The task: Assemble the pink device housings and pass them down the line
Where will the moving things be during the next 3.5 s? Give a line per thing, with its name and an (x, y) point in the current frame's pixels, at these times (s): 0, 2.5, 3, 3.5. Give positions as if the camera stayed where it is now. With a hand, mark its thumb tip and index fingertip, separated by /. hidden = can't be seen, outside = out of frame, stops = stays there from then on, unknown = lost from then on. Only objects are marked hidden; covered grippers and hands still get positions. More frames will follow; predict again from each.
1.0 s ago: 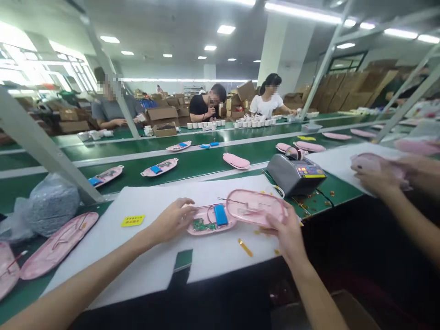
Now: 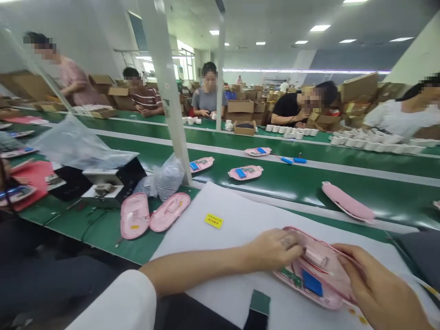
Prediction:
pink housing cover with wires: (322, 261) (304, 247) (293, 241) (296, 246)
pink housing base with circuit board and blue battery: (307, 284) (299, 270) stops
left hand: (296, 255)/(299, 254) (295, 240)/(280, 239) (293, 241)/(295, 238) (287, 241)/(290, 239)
right hand: (342, 260)/(333, 254) outside (294, 236)/(292, 240) (299, 234)/(313, 236)

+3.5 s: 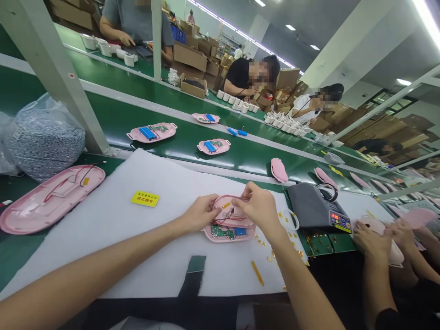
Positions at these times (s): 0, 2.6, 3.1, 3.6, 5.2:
pink housing base with circuit board and blue battery: (214, 146) hidden (228, 246) (218, 255) hidden

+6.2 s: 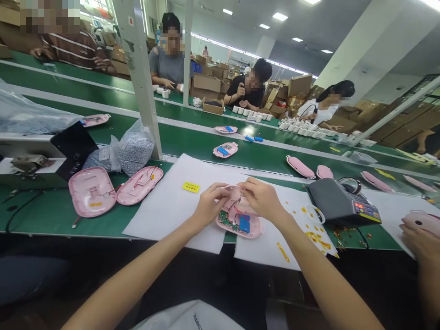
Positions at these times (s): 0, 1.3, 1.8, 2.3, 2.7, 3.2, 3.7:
pink housing cover with wires: (239, 201) hidden hidden (246, 200) (230, 201) (227, 203) (231, 204)
right hand: (245, 189)/(236, 189) (388, 210)/(382, 214) (380, 216)/(366, 222) (349, 212)/(348, 216) (228, 196)/(228, 199) (226, 195)/(226, 200) (232, 193)/(234, 193)

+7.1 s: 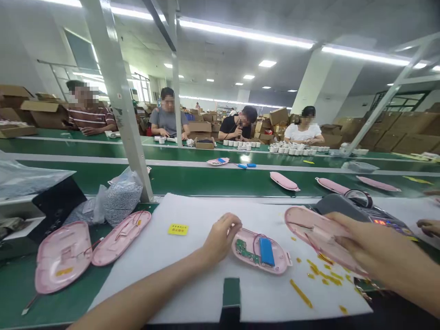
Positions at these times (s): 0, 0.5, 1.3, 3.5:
pink housing cover with wires: (323, 238) (261, 233) (253, 234) hidden
left hand: (237, 222)/(239, 227) (246, 231)/(248, 236) (246, 231)/(244, 222) unknown
right hand: (318, 232)/(312, 225) (272, 229)/(262, 227) (255, 225)/(253, 225) (388, 235)/(389, 243)

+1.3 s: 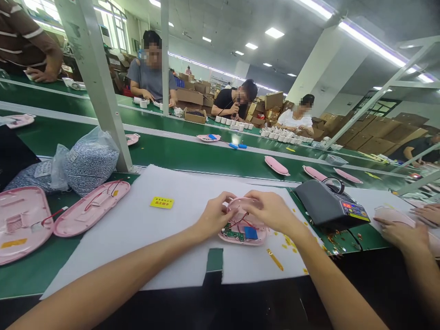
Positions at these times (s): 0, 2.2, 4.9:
right hand: (247, 204)/(244, 204) (357, 218)/(355, 225) unknown

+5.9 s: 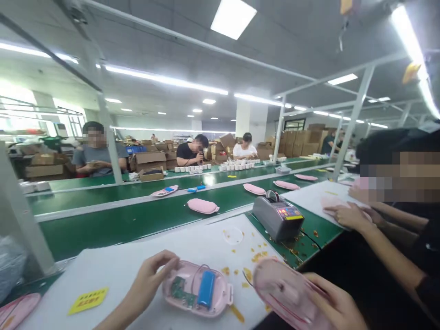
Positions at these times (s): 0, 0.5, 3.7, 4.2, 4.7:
pink housing cover with wires: (289, 293) (196, 259) hidden hidden (185, 266)
left hand: (177, 257)/(178, 269) (177, 266)/(182, 273) unknown
right hand: (302, 288)/(294, 281) (208, 251)/(205, 254) (301, 227)/(303, 228) (291, 220)/(297, 228) (175, 254)/(179, 258)

